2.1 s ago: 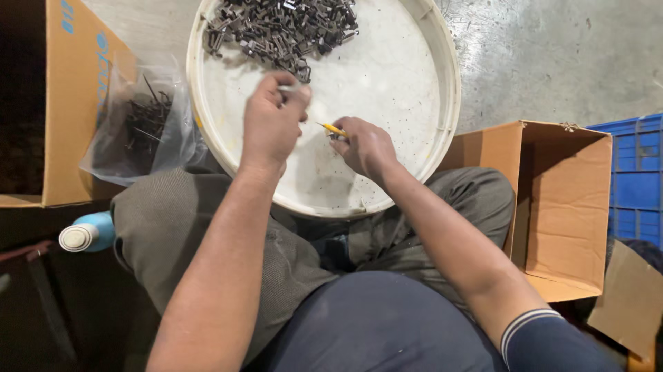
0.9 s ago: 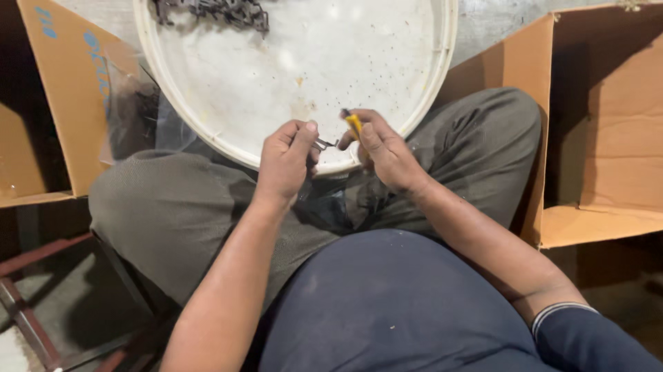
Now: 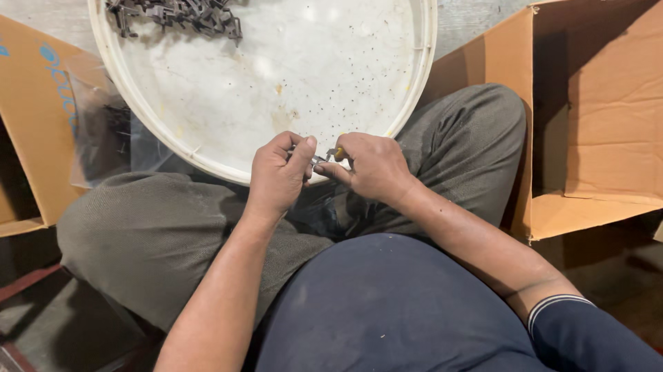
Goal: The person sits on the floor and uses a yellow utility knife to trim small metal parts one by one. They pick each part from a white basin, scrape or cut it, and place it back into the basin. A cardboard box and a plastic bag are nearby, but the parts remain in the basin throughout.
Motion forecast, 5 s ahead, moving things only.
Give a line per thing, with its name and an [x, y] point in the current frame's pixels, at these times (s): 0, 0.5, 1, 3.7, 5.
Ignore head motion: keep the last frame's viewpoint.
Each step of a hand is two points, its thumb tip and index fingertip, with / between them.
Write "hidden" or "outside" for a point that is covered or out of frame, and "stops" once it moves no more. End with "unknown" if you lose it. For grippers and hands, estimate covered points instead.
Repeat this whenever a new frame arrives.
yellow utility knife: [340, 153] [342, 158] hidden [370, 140] [354, 159]
small dark metal clip: [319, 160] [322, 165] hidden [340, 140] [331, 162]
left hand: [313, 140]/[314, 156] [315, 146]/[314, 162] [347, 84]/[354, 92] outside/[14, 286] [318, 161]/[323, 160]
right hand: [319, 171]/[344, 159] [322, 171]/[348, 164] [310, 120]/[323, 121] [355, 150]/[355, 138] [329, 172]/[360, 162]

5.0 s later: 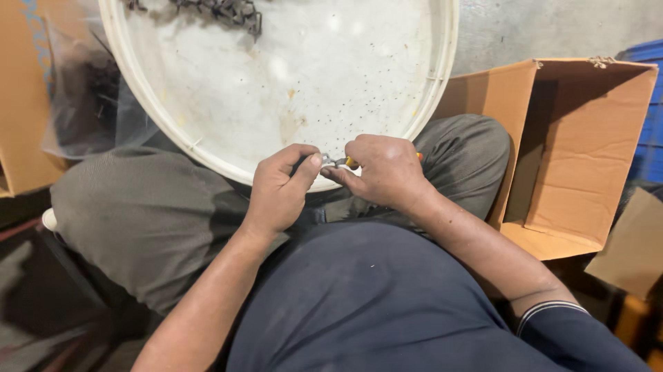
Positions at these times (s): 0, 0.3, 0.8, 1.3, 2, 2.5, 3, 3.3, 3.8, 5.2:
yellow utility knife: [352, 161] [351, 165] [353, 148] [352, 153] [352, 154] [353, 152] [359, 152] [366, 142] [356, 142] [344, 174]
small dark metal clip: [328, 161] [325, 159] [329, 156] [328, 157] [328, 159] [327, 157] [323, 159] [338, 165] [333, 171] [320, 172]
left hand: [316, 159]/[321, 158] [314, 156]/[319, 160] [318, 153]/[326, 159] [318, 154]/[326, 164] [316, 153]/[325, 164] [311, 150]/[321, 162] [306, 147]/[320, 160] [335, 162]/[343, 166] [332, 164]/[330, 159] [315, 151]/[317, 156]
right hand: [325, 171]/[357, 164] [323, 171]/[357, 168] [326, 160]/[359, 153] [324, 164]/[359, 160] [324, 164]/[360, 159] [323, 163]/[359, 158] [331, 163]/[341, 150] [342, 150]/[341, 146] [330, 149]/[335, 136] [317, 196]/[348, 177]

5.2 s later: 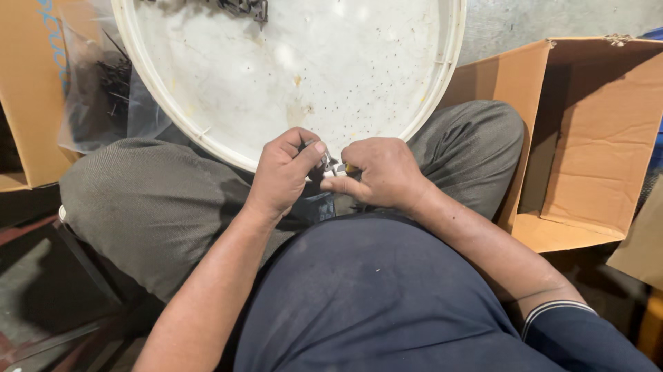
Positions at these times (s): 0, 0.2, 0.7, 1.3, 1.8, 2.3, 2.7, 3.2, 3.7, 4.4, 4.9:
yellow utility knife: [350, 167] [353, 155] [348, 162] [349, 163] [348, 171] [355, 158] [370, 150] [360, 165] [359, 166] [373, 158] [368, 154]
small dark metal clip: [326, 165] [326, 168] [328, 170] [328, 169] [328, 171] [331, 167] [336, 163] [343, 173] [341, 172] [345, 163] [347, 155]
left hand: [321, 145]/[324, 150] [321, 146]/[323, 151] [324, 148]/[326, 155] [324, 147]/[326, 154] [325, 149]/[326, 155] [331, 154]/[333, 160] [323, 150]/[328, 151] [334, 154]/[338, 155] [335, 151]/[337, 155] [334, 157]/[342, 152] [334, 154]/[343, 162]
right hand: [324, 189]/[354, 171] [327, 191]/[349, 161] [325, 194]/[360, 169] [326, 192]/[359, 169] [326, 196]/[357, 177] [345, 172]/[347, 165] [346, 191]/[358, 153] [343, 202]/[368, 172] [340, 196]/[370, 175] [347, 175]/[355, 159] [340, 172]/[376, 162]

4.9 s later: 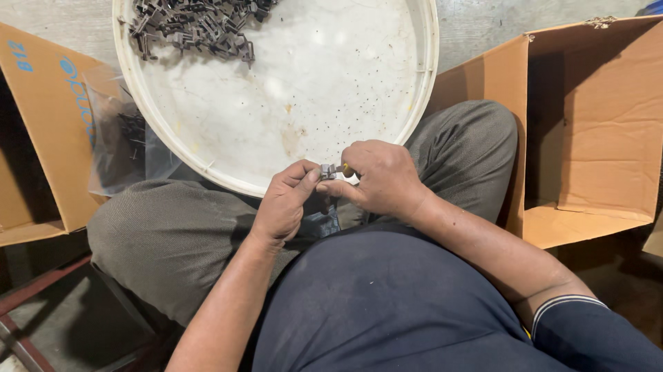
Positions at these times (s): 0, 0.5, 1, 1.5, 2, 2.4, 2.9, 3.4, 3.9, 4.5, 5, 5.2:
yellow utility knife: [346, 168] [346, 174] [348, 165] [312, 46] outside outside [318, 54] outside outside [343, 29] [300, 64] [309, 49]
small dark metal clip: [327, 172] [328, 174] [321, 176] [211, 79] hidden hidden hidden hidden hidden hidden hidden hidden
handful of dark metal clips: hidden hidden hidden outside outside outside [245, 103] stops
small dark metal clip: hidden hidden hidden hidden hidden hidden hidden hidden hidden hidden [288, 60] [293, 45]
left hand: [316, 172]/[326, 178] [317, 173]/[326, 180] [317, 169]/[323, 177] [221, 70]/[225, 60] [185, 40]/[181, 21] [165, 41]/[164, 23] [152, 35]/[157, 25] [261, 58]/[270, 49] [329, 135]/[342, 134] [269, 92]/[274, 88] [206, 36]/[208, 36] [232, 46]/[229, 47]
right hand: [321, 188]/[356, 175] [320, 189]/[355, 180] [329, 182]/[330, 153] [287, 59]/[284, 37] outside outside [303, 58]/[302, 51] outside outside [327, 42]/[323, 35] [300, 73]/[302, 57] [280, 68]/[288, 56]

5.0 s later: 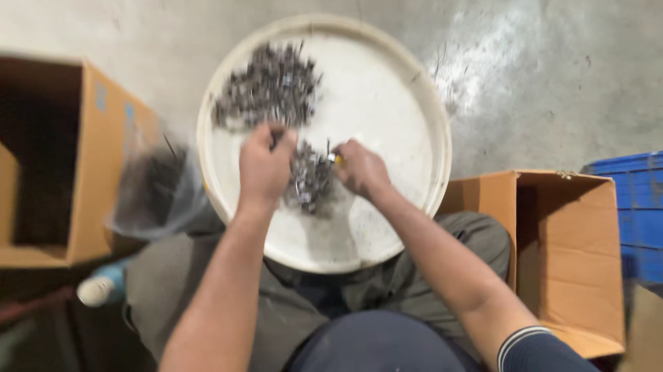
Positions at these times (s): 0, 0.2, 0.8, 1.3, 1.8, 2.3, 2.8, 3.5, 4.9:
yellow utility knife: [339, 159] [352, 152] [338, 229] [315, 223] [327, 209] [342, 194] [325, 198] hidden [345, 212]
small dark metal clip: [330, 155] [341, 147] [312, 190] [286, 227] [304, 215] [294, 216] [295, 206] [314, 197] [316, 210]
left hand: [294, 136]/[293, 135] [303, 142]/[297, 142] [252, 162]/[257, 165] [275, 207]/[276, 208] [305, 203]/[300, 212] [292, 205]/[291, 199] [295, 220]/[291, 200] [302, 196]/[307, 193] [311, 216]/[318, 200]
right hand: [338, 166]/[341, 154] [329, 161]/[335, 154] [330, 232]/[320, 231] [311, 231]/[310, 224] [311, 216]/[315, 212] [327, 206]/[332, 187] [317, 210]/[310, 199] [341, 198]/[331, 189] [325, 227]/[333, 207]

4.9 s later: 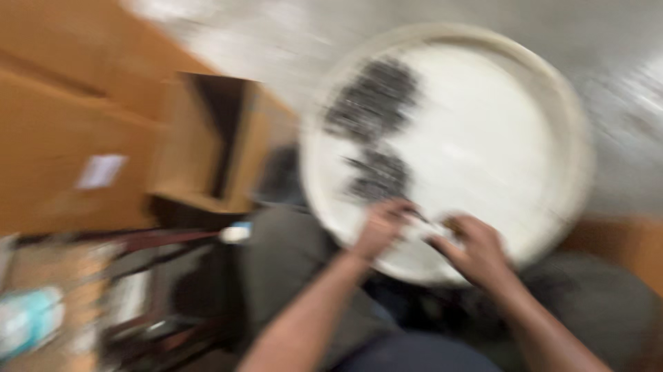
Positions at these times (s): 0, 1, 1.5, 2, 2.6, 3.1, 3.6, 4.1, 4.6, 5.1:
small dark metal clip: [418, 216] [425, 229] [424, 224] [430, 222] [428, 224] [426, 225] [427, 224] [422, 227] stops
left hand: [413, 221]/[423, 205] [415, 227]/[420, 222] [413, 223]/[418, 219] [419, 222]/[422, 223] [418, 223]/[422, 225] [414, 220]/[419, 223] [414, 218]/[419, 222] [409, 211]/[417, 222] [416, 212]/[410, 234] [421, 214]/[411, 234]
right hand: [424, 235]/[439, 216] [418, 237]/[450, 242] [420, 231]/[454, 235] [426, 227]/[456, 231] [423, 229]/[457, 234] [423, 228]/[456, 231] [423, 228]/[457, 233] [426, 232]/[438, 223] [426, 236]/[447, 225] [428, 237]/[449, 232]

